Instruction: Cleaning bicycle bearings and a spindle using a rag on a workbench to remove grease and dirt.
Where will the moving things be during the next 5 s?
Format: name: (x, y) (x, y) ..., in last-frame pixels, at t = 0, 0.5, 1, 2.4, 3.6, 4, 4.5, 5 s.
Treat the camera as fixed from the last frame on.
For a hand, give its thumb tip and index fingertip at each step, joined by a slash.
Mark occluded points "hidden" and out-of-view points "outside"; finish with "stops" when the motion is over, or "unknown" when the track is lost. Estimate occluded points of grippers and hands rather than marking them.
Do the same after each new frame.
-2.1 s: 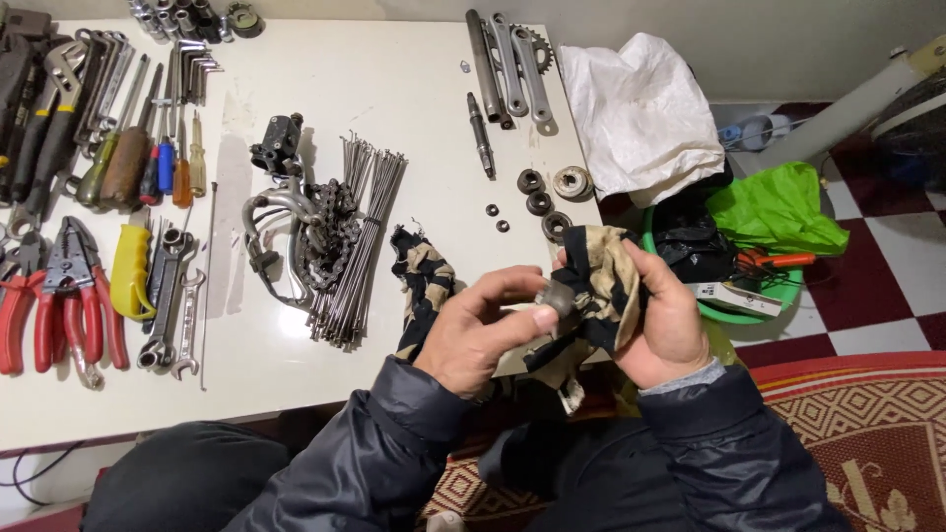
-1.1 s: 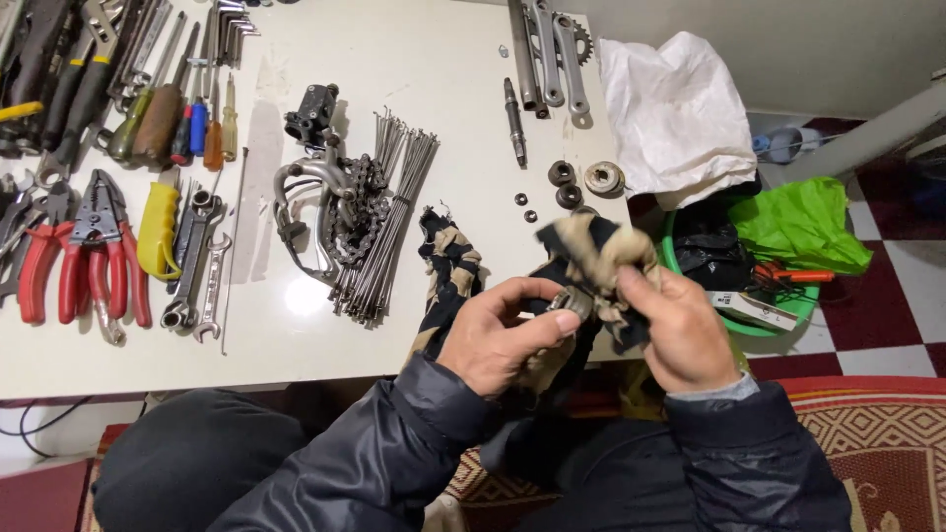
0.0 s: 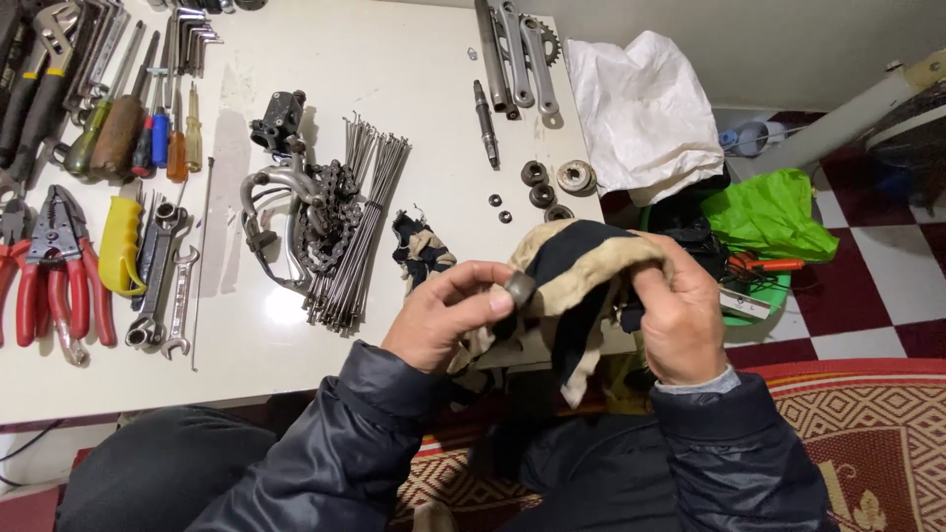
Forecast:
threaded metal bearing cup: (519, 290) (532, 298) (520, 298) hidden (533, 300) (539, 305) (546, 311) hidden
black and beige striped rag: (576, 288) (583, 293) (550, 311) (539, 325) (540, 321) (539, 320) (544, 320) (536, 311)
left hand: (513, 295)/(516, 270) (527, 313)/(519, 287) (538, 313)/(519, 270) (523, 308)/(522, 325) (511, 301)/(519, 311) (515, 304)/(521, 315) (512, 306)/(521, 320) (514, 316)/(519, 328)
right hand: (646, 251)/(628, 239) (628, 242)/(596, 238) (556, 297)/(545, 266) (553, 295)/(549, 291) (581, 300)/(570, 299) (540, 325)/(546, 300) (560, 308)/(563, 287) (544, 305)/(536, 287)

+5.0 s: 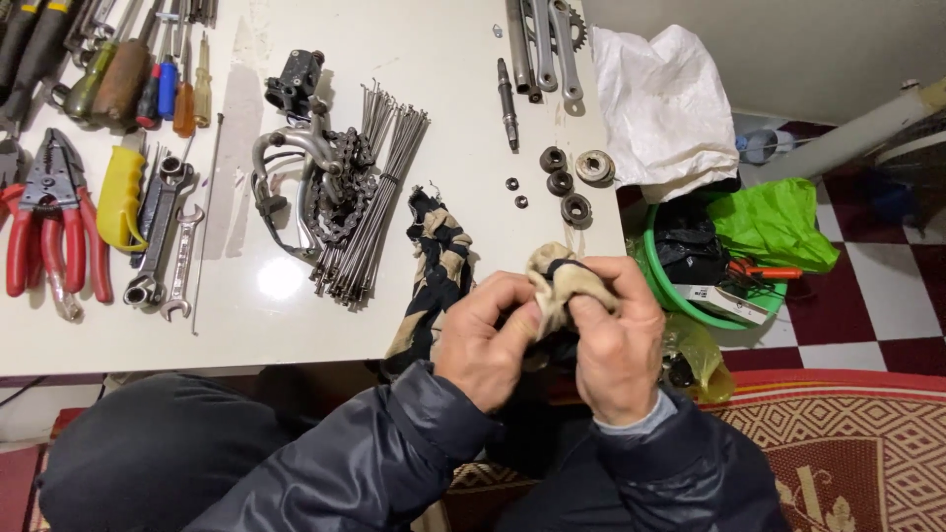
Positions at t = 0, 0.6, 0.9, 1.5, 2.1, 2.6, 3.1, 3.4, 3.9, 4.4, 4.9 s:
threaded metal bearing cup: hidden hidden hidden (562, 305) (550, 307) (541, 309) hidden hidden hidden hidden hidden
black and beige striped rag: (563, 296) (558, 303) (562, 301) (572, 308) (554, 310) (554, 327) (539, 311) stops
left hand: (540, 299)/(544, 311) (549, 313)/(542, 318) (544, 308)/(542, 315) (544, 312)/(543, 318) (522, 301)/(522, 290) (522, 296)/(548, 297) (513, 293)/(521, 303) (515, 292)/(523, 310) (521, 300)/(524, 311) stops
right hand: (571, 290)/(565, 271) (573, 299)/(556, 285) (579, 291)/(568, 273) (559, 294)/(566, 299) (559, 315)/(567, 270) (575, 308)/(580, 273) (558, 313)/(542, 284) (556, 317)/(539, 295) (564, 313)/(566, 292) (554, 322)/(551, 295) (573, 322)/(560, 289)

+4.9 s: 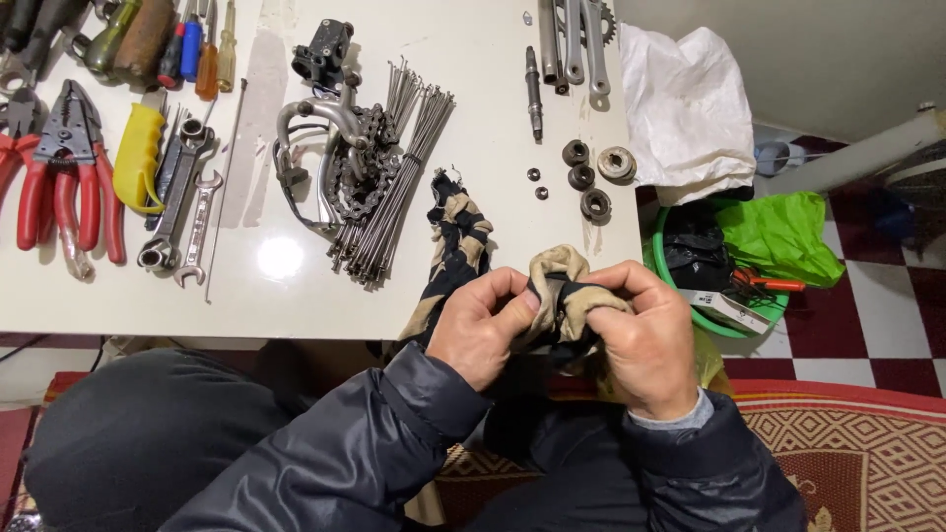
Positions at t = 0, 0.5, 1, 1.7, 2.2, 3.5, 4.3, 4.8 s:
black and beige striped rag: (563, 303) (569, 293) (567, 310) (569, 308) (552, 309) (561, 308) (552, 332) (580, 323)
left hand: (542, 295)/(541, 302) (546, 299)/(542, 310) (531, 274)/(546, 287) (524, 275)/(547, 275) (520, 271)/(536, 286) (530, 281)/(531, 299) (534, 299)/(533, 320) (533, 296)/(550, 303)
right hand: (597, 314)/(586, 279) (581, 317)/(588, 291) (593, 286)/(602, 259) (595, 303)/(601, 266) (571, 312)/(568, 281) (595, 317)/(596, 281) (579, 319)/(543, 319) (625, 291)/(608, 259)

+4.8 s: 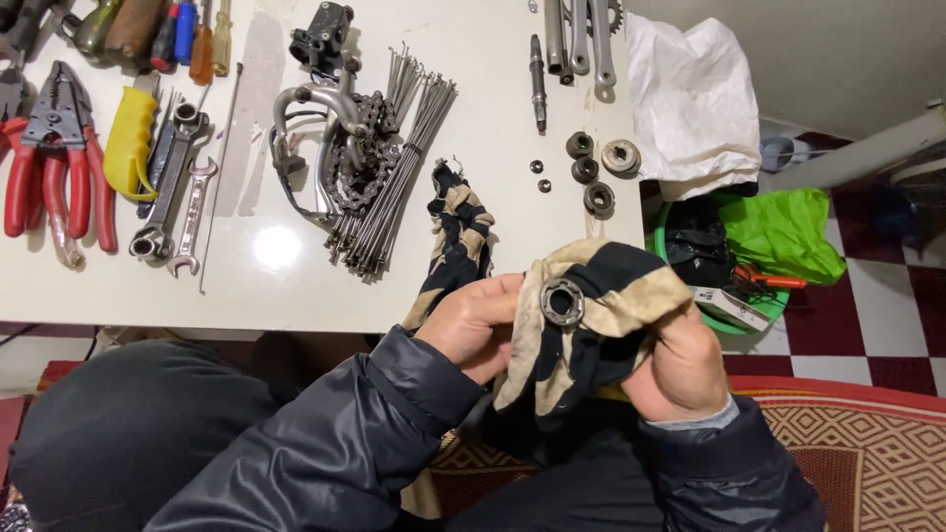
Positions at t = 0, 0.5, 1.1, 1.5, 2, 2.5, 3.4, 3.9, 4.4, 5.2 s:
black and beige striped rag: (582, 319) (563, 323) (563, 333) (562, 333) (561, 327) (571, 316) (573, 326) (572, 327) (576, 332) (572, 317)
right hand: (630, 287)/(613, 255) (597, 299)/(578, 284) (593, 302)/(569, 301) (586, 337)/(576, 280) (586, 307)/(591, 270) (597, 327)/(599, 266) (579, 312)/(587, 278) (595, 323)/(591, 272) (598, 321)/(602, 277) (604, 322)/(597, 267)

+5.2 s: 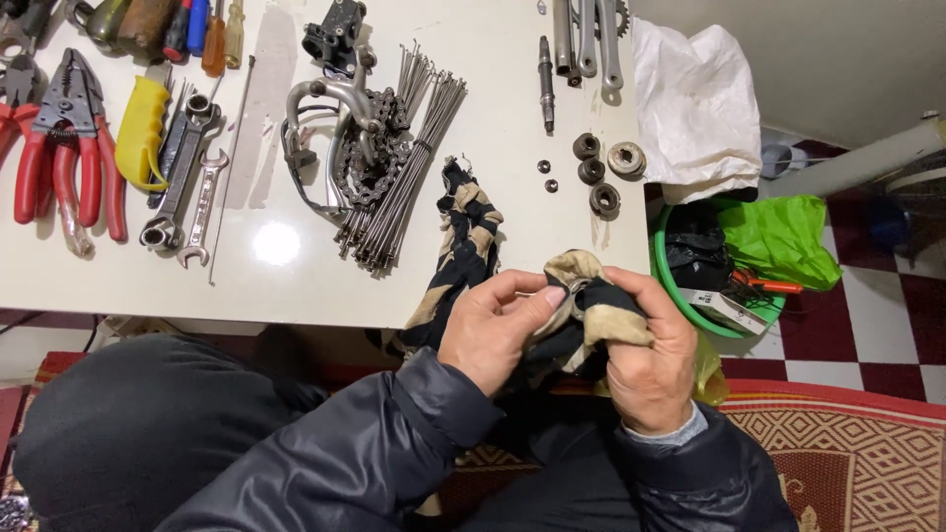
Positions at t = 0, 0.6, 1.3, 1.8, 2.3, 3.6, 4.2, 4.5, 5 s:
threaded metal bearing cup: (576, 297) (565, 309) hidden hidden hidden (557, 302) stops
black and beige striped rag: (582, 313) (571, 317) (569, 314) (566, 313) (566, 311) (561, 315) (566, 315) (577, 314) (573, 317)
left hand: (554, 298)/(548, 288) (549, 303)/(555, 280) (555, 308)/(549, 297) (546, 319)/(538, 300) (547, 309)/(538, 298) (534, 293)/(533, 298) (543, 283)/(549, 279) (557, 298)/(557, 292) (545, 294)/(548, 296)
right hand: (613, 318)/(608, 264) (587, 310)/(585, 276) (576, 312)/(605, 285) (583, 325)/(601, 296) (579, 322)/(599, 299) (595, 321)/(598, 289) (593, 325)/(599, 274) (601, 316)/(611, 271) (586, 318)/(594, 285)

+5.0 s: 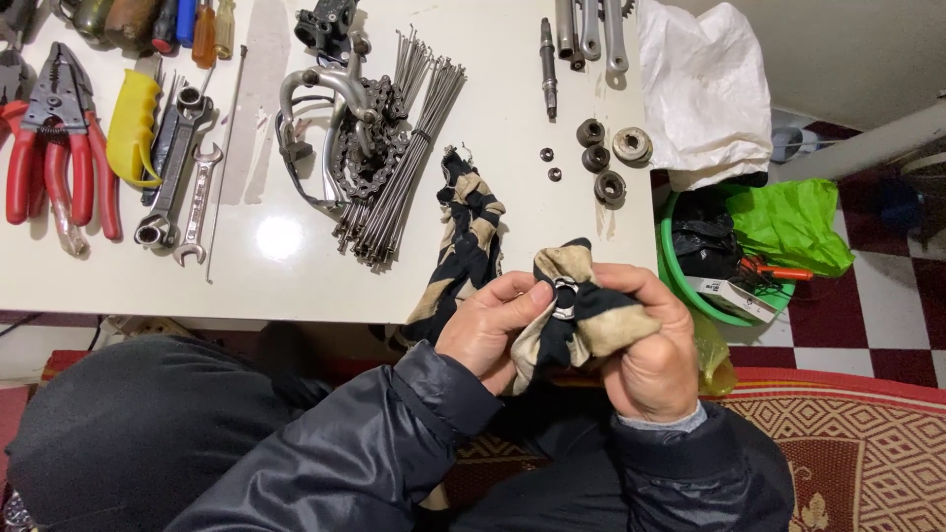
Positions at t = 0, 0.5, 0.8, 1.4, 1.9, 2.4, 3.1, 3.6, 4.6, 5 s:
black and beige striped rag: (576, 312) (583, 298) (585, 304) (554, 305) (568, 312) (579, 306) (583, 302) (580, 296) (569, 315) (578, 315)
left hand: (547, 289)/(550, 290) (569, 301)/(553, 276) (565, 297)/(552, 275) (540, 275)/(534, 270) (555, 282)/(543, 280) (548, 277)/(542, 275) (565, 289)/(560, 275) (566, 298)/(561, 282) (538, 277)/(545, 276) (561, 308)/(554, 297)
right hand: (590, 314)/(598, 279) (589, 301)/(592, 275) (608, 294)/(609, 275) (574, 325)/(575, 285) (594, 293)/(599, 287) (629, 283)/(631, 277) (620, 286)/(620, 264) (595, 274)/(589, 273) (599, 282)/(608, 282) (595, 282)/(600, 276)

